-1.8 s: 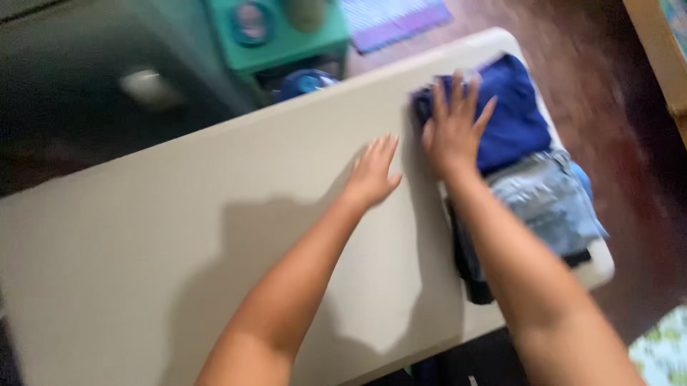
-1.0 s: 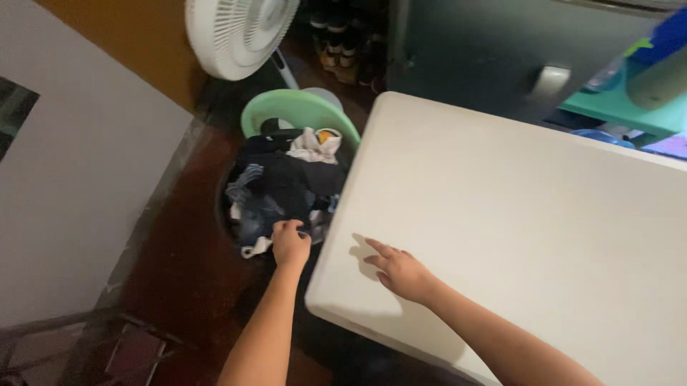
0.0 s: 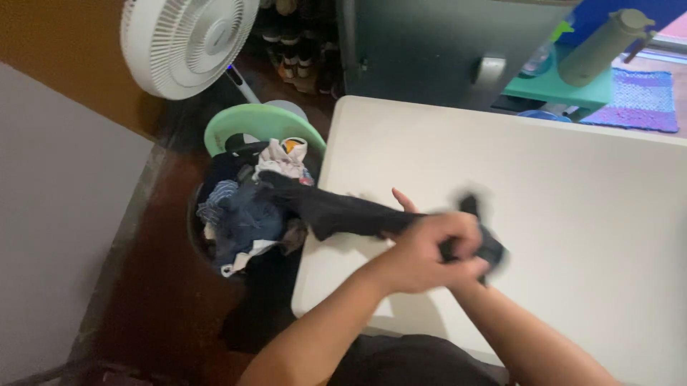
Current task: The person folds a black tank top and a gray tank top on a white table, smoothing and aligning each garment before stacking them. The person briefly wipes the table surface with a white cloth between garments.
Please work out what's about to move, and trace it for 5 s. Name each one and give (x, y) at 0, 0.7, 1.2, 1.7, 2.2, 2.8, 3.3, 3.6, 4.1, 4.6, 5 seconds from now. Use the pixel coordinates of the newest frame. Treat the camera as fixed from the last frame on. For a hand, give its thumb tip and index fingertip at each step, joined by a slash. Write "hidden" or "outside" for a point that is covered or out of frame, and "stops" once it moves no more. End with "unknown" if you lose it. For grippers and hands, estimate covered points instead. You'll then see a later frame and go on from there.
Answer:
black tank top: (376, 219) (464, 197) (459, 208) (489, 243) (604, 227) (458, 226) (461, 215) (445, 195) (486, 227) (552, 213) (505, 189)
left hand: (478, 268)/(455, 255) (345, 172)/(344, 163) (425, 249)/(433, 212) (463, 218)/(453, 204) (488, 239)/(490, 207) (369, 216)/(362, 213) (366, 177)/(353, 174) (513, 245)/(504, 217) (597, 354)/(625, 356) (491, 337)/(510, 337) (499, 256)/(499, 244)
right hand: (399, 244)/(400, 200) (526, 233)/(525, 230) (502, 247)/(524, 251) (537, 202)/(521, 193) outside (492, 184)/(494, 169) (535, 265)/(543, 272) (517, 227)/(518, 233) (510, 200)/(505, 200) (555, 102)/(546, 89) (521, 164)/(518, 138)

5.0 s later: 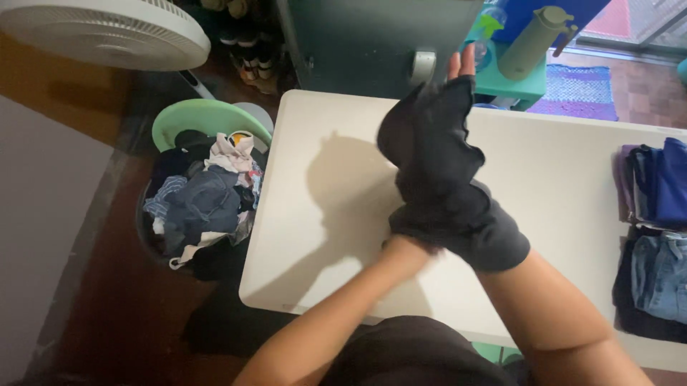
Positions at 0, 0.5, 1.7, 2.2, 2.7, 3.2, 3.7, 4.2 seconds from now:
black tank top: (442, 172) (457, 195) (416, 186) (473, 168) outside (471, 172) (427, 169) (436, 163)
left hand: (441, 241)/(442, 228) (364, 187)/(372, 188) (370, 155)/(393, 158) (478, 119)/(499, 84) outside (320, 173)/(313, 159) (381, 238)/(364, 229) (353, 213)/(342, 212)
right hand: (439, 147)/(434, 120) (519, 120)/(517, 83) (566, 144)/(529, 155) (660, 151)/(663, 92) unknown

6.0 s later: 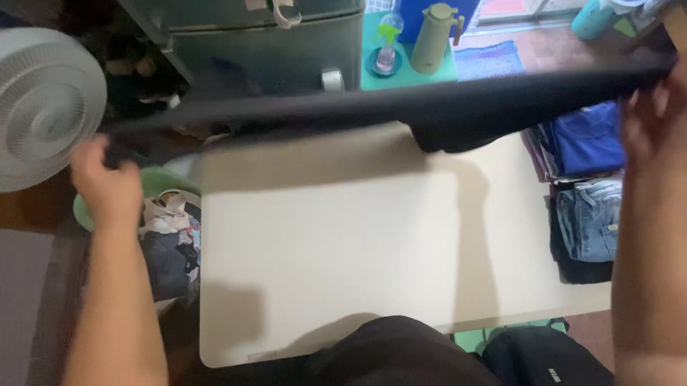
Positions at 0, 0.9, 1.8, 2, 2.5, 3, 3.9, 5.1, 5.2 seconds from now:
black tank top: (397, 109) (351, 212) (358, 192) (356, 191) (359, 202) (362, 209) (327, 187) (329, 199) (327, 199)
left hand: (123, 168)/(110, 148) (281, 295)/(277, 294) (317, 286)/(329, 261) (322, 285)/(323, 271) (322, 310)/(321, 304) (311, 285)/(314, 275) (197, 303)/(195, 291) (275, 197)/(260, 178) (266, 189)/(259, 180)

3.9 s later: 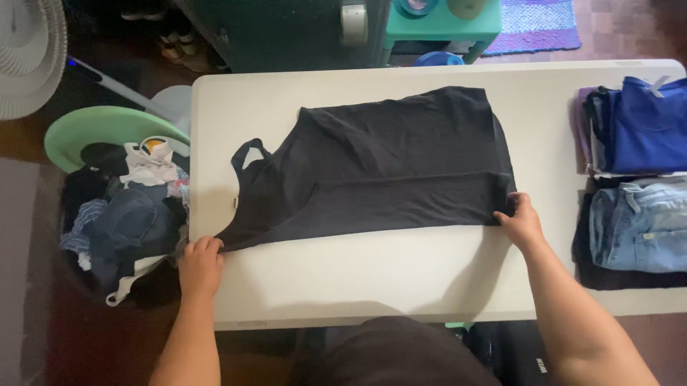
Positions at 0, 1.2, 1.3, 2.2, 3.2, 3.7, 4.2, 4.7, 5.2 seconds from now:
black tank top: (376, 172) (374, 190) (372, 191) (362, 181) (382, 205) (379, 191) (368, 193) (347, 197) (345, 198)
left hand: (221, 256)/(221, 244) (314, 163)/(301, 138) (307, 152)/(301, 141) (289, 136)/(285, 129) (257, 173)/(253, 163) (240, 182)/(236, 172) (242, 189)/(231, 164) (312, 220)/(314, 210) (304, 226)/(305, 214)
right hand: (496, 215)/(515, 195) (466, 117)/(485, 118) (468, 113)/(485, 115) (494, 125)/(495, 117) (335, 233)/(335, 215) (352, 223)/(351, 218) (370, 215)/(365, 204) (478, 205)/(477, 194) (479, 209)/(476, 203)

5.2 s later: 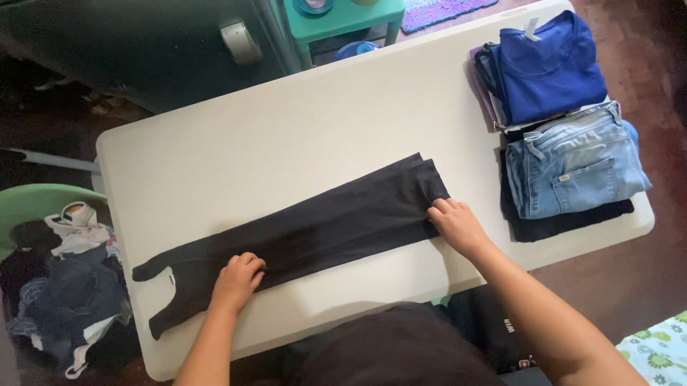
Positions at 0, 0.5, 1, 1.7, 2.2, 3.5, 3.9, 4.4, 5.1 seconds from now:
black tank top: (301, 238) (313, 242) (309, 216) (301, 204) (305, 208) (292, 226) (268, 238) (280, 235) (281, 237)
left hand: (263, 276)/(264, 263) (271, 255)/(258, 239) (267, 211)/(258, 215) (173, 252)/(164, 244) (243, 240)/(234, 218) (349, 224)/(343, 215) (308, 233)/(303, 230) (300, 244)/(297, 225) (333, 234)/(307, 212)
right hand: (436, 223)/(433, 216) (428, 187)/(444, 183) (426, 154)/(438, 158) (417, 157)/(438, 155) (435, 166)/(452, 164) (377, 215)/(390, 204) (324, 242)/(327, 233) (341, 235)/(360, 228) (352, 216)/(358, 206)

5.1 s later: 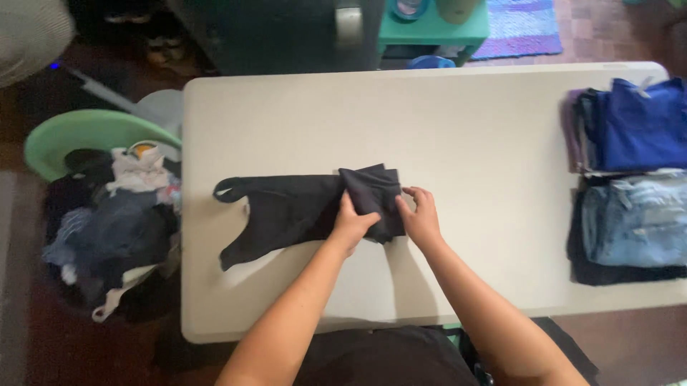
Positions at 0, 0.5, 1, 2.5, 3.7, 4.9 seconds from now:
black tank top: (317, 209) (326, 210) (328, 211) (311, 207) (296, 217) (406, 220)
left hand: (378, 215)/(348, 186) (421, 207)/(400, 182) (432, 198)/(412, 184) (341, 212)/(324, 203) (279, 231)/(258, 209) (376, 195)/(404, 193)
right hand: (399, 199)/(406, 189) (456, 207)/(456, 203) (442, 200)/(443, 196) (377, 221)/(383, 208) (327, 219)/(345, 204) (435, 228)/(422, 223)

